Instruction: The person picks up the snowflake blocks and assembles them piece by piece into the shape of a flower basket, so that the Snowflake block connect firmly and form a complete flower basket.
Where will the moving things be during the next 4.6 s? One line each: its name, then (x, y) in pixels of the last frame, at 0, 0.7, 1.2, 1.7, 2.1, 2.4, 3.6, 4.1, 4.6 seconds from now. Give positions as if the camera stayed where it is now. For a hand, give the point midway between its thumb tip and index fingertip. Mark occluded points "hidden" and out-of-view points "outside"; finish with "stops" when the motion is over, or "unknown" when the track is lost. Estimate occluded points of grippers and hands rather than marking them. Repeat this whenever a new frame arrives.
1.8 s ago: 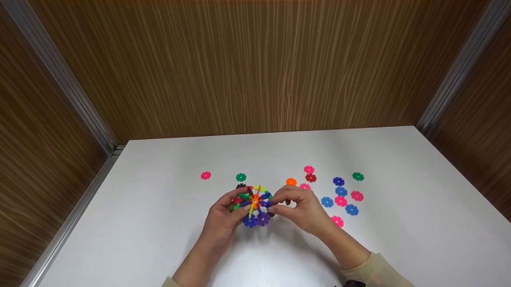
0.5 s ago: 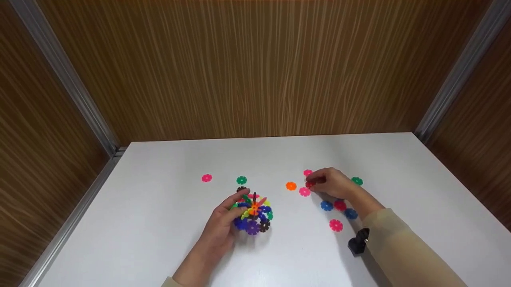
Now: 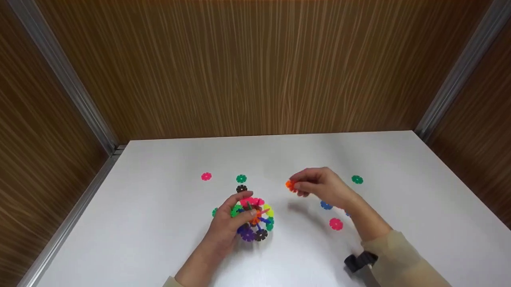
red snowflake block: hidden (268, 202) (264, 209) (260, 201) (259, 199) (258, 199) (252, 202) stops
light blue snowflake block: (326, 205) (326, 205) (326, 205) (326, 205) (326, 205) (323, 202) (270, 202) (267, 207) (264, 206)
green snowflake block: hidden (271, 230) (270, 235) (269, 226) (267, 225) (271, 222) (272, 215) (271, 219) hidden
dark brown snowflake block: hidden (260, 239) (258, 244) (260, 235) (259, 235) (263, 233) (270, 227) (267, 229) hidden

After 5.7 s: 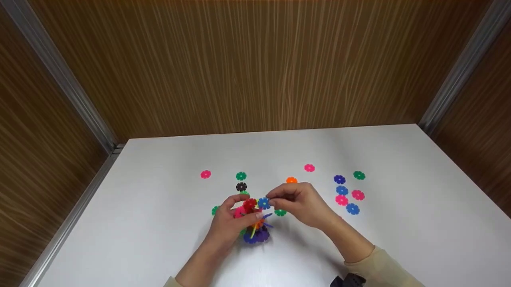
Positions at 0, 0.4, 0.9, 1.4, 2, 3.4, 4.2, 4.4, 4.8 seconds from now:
multicolored snowflake block basket: (253, 221) (252, 221) (250, 219) (250, 219) (252, 219) (254, 220) (253, 218) (252, 218) (244, 209)
red snowflake block: (250, 204) (245, 205) (240, 204) (240, 204) (239, 206) (240, 208) (239, 206) (239, 206) (228, 199)
light blue snowflake block: (264, 203) (258, 201) (254, 198) (252, 198) (253, 199) (255, 202) (253, 200) (253, 200) (240, 189)
green snowflake block: (280, 211) (280, 211) (280, 211) (272, 205) (270, 204) (269, 207) (269, 206) (269, 206) (257, 194)
left hand: (260, 202) (259, 202) (256, 201) (255, 201) (258, 201) (261, 202) (260, 200) (260, 200) (250, 192)
right hand: (272, 199) (280, 196) (282, 210) (275, 199) (274, 199) (275, 202) stops

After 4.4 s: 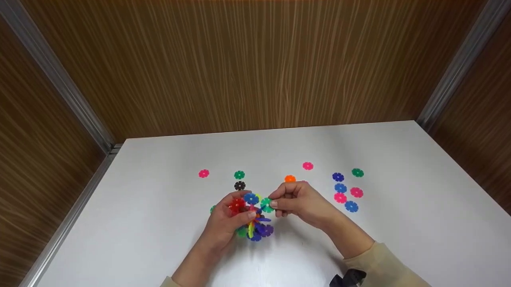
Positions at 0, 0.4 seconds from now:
multicolored snowflake block basket: (251, 217) (242, 208)
red snowflake block: (237, 206) (226, 198)
light blue snowflake block: (251, 199) (238, 189)
green snowflake block: (267, 205) (255, 193)
left hand: (259, 199) (248, 191)

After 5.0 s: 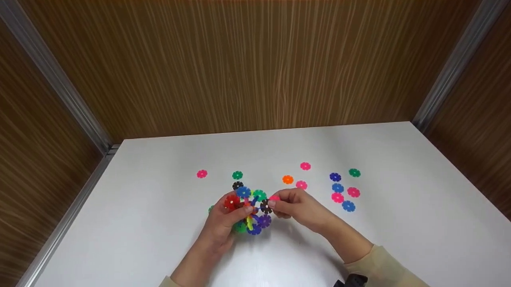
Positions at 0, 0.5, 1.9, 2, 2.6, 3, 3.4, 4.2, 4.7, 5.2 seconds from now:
bright pink snowflake block: (275, 199) (274, 201) (276, 200) (276, 201) (277, 199) (276, 200) (277, 199) (279, 188) (264, 198) (264, 198)
right hand: (272, 205) (271, 206) (273, 205) (273, 206) (275, 202) (274, 204) (274, 204) (279, 185) (269, 194) (269, 196)

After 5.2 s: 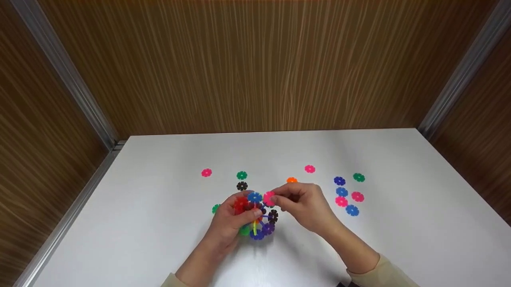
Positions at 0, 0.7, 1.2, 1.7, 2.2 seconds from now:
light blue snowflake block: (255, 198) (256, 198) (251, 202) (249, 204) (247, 209)
dark brown snowflake block: (273, 216) (271, 218) (274, 212) (273, 206) (274, 207)
bright pink snowflake block: (270, 199) (268, 201) (264, 201) (261, 199) (259, 202)

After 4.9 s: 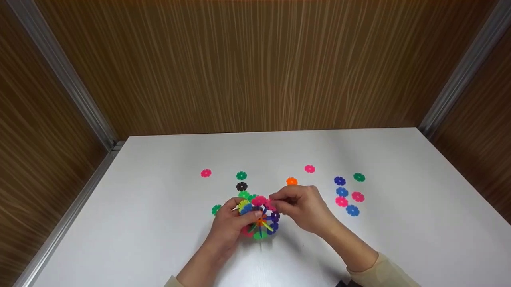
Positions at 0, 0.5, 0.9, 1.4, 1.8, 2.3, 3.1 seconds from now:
multicolored snowflake block basket: (259, 218) (260, 213) (260, 214) (252, 207) stops
light blue snowflake block: (247, 209) (249, 207) (249, 207) (238, 201) stops
green snowflake block: (253, 197) (261, 198) (268, 199) (277, 201) stops
bright pink snowflake block: (259, 201) (259, 198) (259, 199) (247, 191) stops
light pink snowflake block: (271, 204) (271, 199) (271, 200) (264, 193) stops
left hand: (261, 203) (261, 201) (260, 200) (252, 195) stops
right hand: (273, 201) (274, 197) (276, 197) (307, 177) (332, 177) (342, 189) (342, 202)

